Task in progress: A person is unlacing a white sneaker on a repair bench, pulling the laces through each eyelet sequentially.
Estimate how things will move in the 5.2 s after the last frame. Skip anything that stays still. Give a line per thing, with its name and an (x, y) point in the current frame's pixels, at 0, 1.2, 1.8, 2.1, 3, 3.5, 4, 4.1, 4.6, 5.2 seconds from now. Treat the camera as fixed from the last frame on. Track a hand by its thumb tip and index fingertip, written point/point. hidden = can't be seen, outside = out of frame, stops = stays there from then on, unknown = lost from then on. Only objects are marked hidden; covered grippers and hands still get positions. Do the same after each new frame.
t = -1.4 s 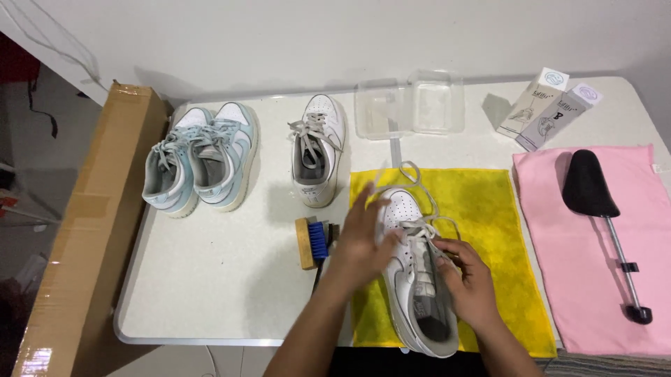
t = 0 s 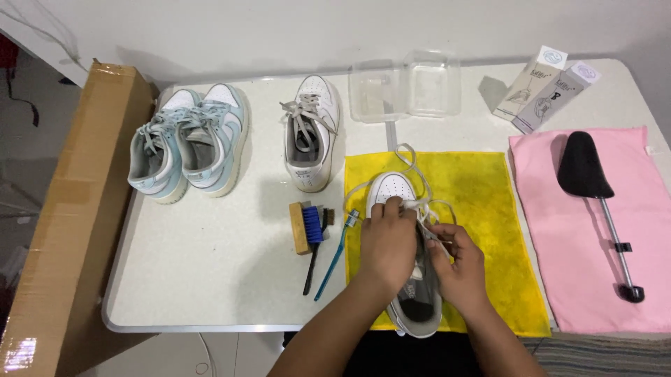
off-white shoelace: (421, 206) (416, 211) (422, 217) (420, 218) (418, 215) (422, 206) (432, 196) (431, 198) (447, 216) (431, 207)
left hand: (405, 229)/(410, 218) (412, 235)/(412, 224) (414, 242)/(409, 243) (410, 241)/(404, 243) (409, 206)/(418, 201) (412, 202)/(426, 199) (418, 200)/(420, 195) (415, 193)/(419, 191) (440, 217)/(446, 195) (428, 189)/(448, 171)
right hand: (434, 241)/(433, 227) (433, 240)/(431, 230) (437, 240)/(436, 221) (432, 241)/(418, 225) (421, 227)/(418, 212) (429, 217)/(424, 187) (477, 209)/(469, 202) (479, 211)/(470, 208) (470, 220)/(460, 214) (465, 220)/(457, 218)

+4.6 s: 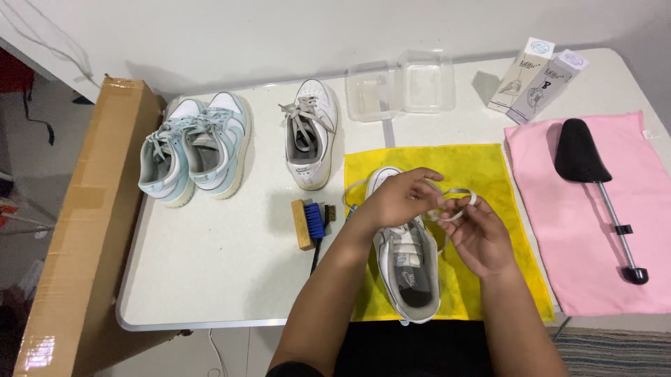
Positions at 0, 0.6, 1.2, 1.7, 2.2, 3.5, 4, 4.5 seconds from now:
off-white shoelace: (445, 203) (429, 196) (418, 201) (458, 180) (445, 211) (449, 228) (412, 212) (406, 207)
left hand: (436, 203)/(442, 182) (424, 176)/(442, 158) (434, 141)/(441, 106) (500, 236)/(542, 215) (392, 211)/(406, 202) (402, 213)/(410, 198) (397, 211)/(399, 201) (374, 207)/(377, 203)
right hand: (468, 207)/(458, 201) (464, 208)/(456, 206) (460, 210)/(455, 209) (457, 225)/(460, 201) (528, 203)/(494, 192) (527, 216)/(531, 210) (409, 231)/(411, 207) (429, 225)/(425, 209)

